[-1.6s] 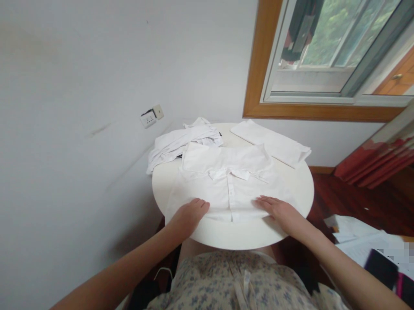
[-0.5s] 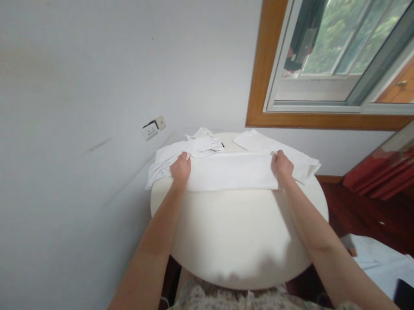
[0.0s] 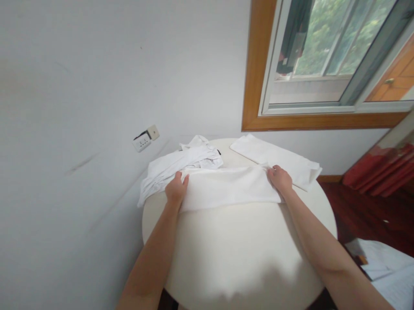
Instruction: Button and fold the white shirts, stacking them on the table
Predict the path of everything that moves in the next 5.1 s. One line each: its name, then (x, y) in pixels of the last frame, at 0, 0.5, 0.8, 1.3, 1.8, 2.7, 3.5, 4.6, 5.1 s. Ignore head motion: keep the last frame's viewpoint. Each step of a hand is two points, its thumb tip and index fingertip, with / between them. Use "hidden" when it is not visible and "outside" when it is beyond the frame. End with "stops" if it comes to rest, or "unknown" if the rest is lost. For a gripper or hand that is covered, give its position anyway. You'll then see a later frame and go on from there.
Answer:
white button-up shirt, folded: (229, 188) (230, 188) (232, 188) (230, 187) (232, 188) (231, 188) (229, 189) (227, 190) (252, 193)
left hand: (187, 176)/(180, 175) (186, 179)/(181, 176) (222, 183)/(223, 178) (232, 193)/(233, 182) (232, 193)/(232, 182) (221, 182)/(222, 175) (212, 199)/(213, 189) (186, 191)/(178, 194) (199, 185)/(197, 182)
right hand: (270, 170)/(273, 170) (275, 173)/(277, 173) (253, 175)/(252, 172) (236, 193)/(236, 182) (245, 186)/(243, 178) (239, 190)/(237, 181) (227, 200)/(224, 188) (267, 179)/(275, 180) (302, 171)/(301, 169)

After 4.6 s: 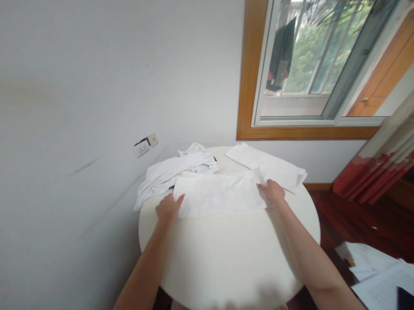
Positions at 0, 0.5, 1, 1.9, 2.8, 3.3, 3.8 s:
white button-up shirt, folded: (223, 194) (247, 190) (281, 152) (271, 163) stops
left hand: (183, 195)/(174, 199) (196, 188)/(194, 186) (237, 135)/(234, 132) (241, 179)/(247, 168) (182, 162)/(181, 164) (197, 177)/(195, 179) (191, 184)/(188, 167)
right hand: (259, 184)/(266, 185) (288, 175)/(288, 174) (312, 161)/(313, 162) (291, 181)/(301, 175) (240, 192)/(235, 190) stops

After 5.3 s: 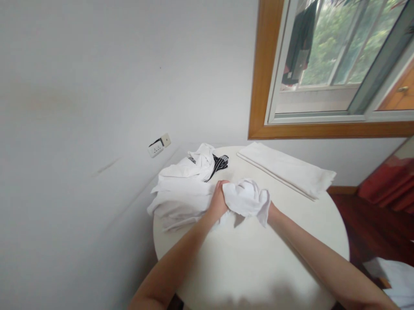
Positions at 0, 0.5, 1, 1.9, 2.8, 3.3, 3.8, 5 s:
white collared shirt, crumpled: (213, 203) (227, 204) (242, 212) (241, 235) (247, 227) (246, 227) (245, 237) (249, 244)
left hand: (234, 193)/(233, 186) (220, 222)/(216, 196) (238, 222)/(236, 223) (234, 208)/(247, 194) (211, 196)/(216, 199) (203, 190)/(205, 181) (227, 201)/(232, 191) (225, 197)/(221, 198)

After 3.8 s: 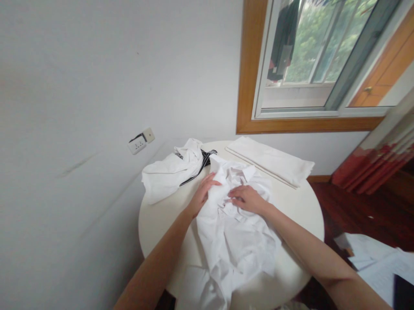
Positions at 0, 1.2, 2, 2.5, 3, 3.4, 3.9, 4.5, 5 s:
left hand: (216, 195)/(220, 185) (214, 191)/(210, 193) (198, 185)/(201, 181) (213, 192)/(211, 182) (213, 191)/(210, 182) (212, 191)/(211, 182) (210, 193)/(209, 183) (211, 193)/(210, 184) (211, 187)/(215, 181)
right hand: (232, 201)/(229, 198) (237, 197)/(245, 204) (235, 203)/(238, 203) (243, 188)/(243, 192) (260, 181)/(264, 185) (264, 174)/(266, 177) (272, 168)/(272, 166) (238, 169)/(239, 172) (238, 182)/(235, 181)

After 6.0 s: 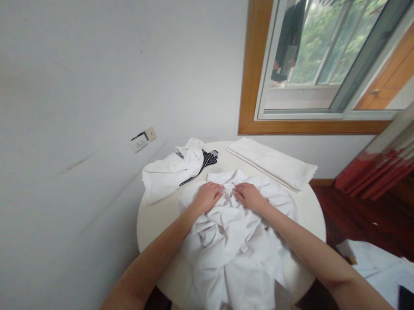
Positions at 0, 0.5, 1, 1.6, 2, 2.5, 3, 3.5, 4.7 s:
left hand: (224, 193)/(225, 190) (222, 191)/(223, 182) (223, 198)/(226, 187) (221, 198)/(224, 193) (223, 191)/(223, 192) (206, 182)/(209, 186) (222, 193)/(223, 191) (222, 196)/(222, 185) (210, 211)/(217, 197)
right hand: (235, 193)/(234, 192) (235, 194)/(234, 190) (235, 193)/(233, 187) (229, 194)/(229, 192) (229, 198)/(224, 190) (232, 197)/(227, 191) (232, 197)/(228, 193) (232, 197)/(230, 188) (246, 208)/(240, 194)

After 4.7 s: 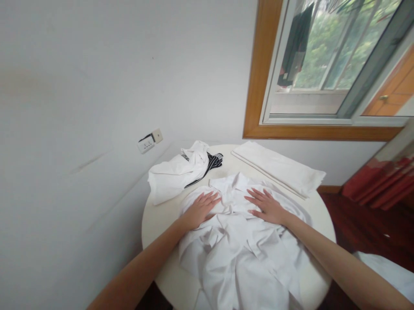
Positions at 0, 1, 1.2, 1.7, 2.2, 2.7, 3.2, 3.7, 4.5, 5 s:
white collared shirt, crumpled: (241, 239) (240, 239) (240, 235) (240, 239) (240, 239) (238, 237) (237, 235) stops
left hand: (215, 214)/(222, 201) (216, 198)/(216, 186) (214, 197)/(216, 187) (228, 199)/(227, 188) (225, 196)/(227, 191) (231, 209)/(231, 197) (226, 197)/(226, 192) (213, 172)/(212, 173) (217, 173)/(216, 174) (221, 175)/(223, 169)
right hand: (252, 212)/(245, 198) (249, 192)/(250, 181) (252, 190)/(251, 181) (237, 200)/(237, 189) (241, 202)/(240, 193) (239, 199)/(238, 194) (237, 183)/(235, 183) (248, 167)/(247, 174) (244, 171)/(246, 172) (243, 175)/(238, 171)

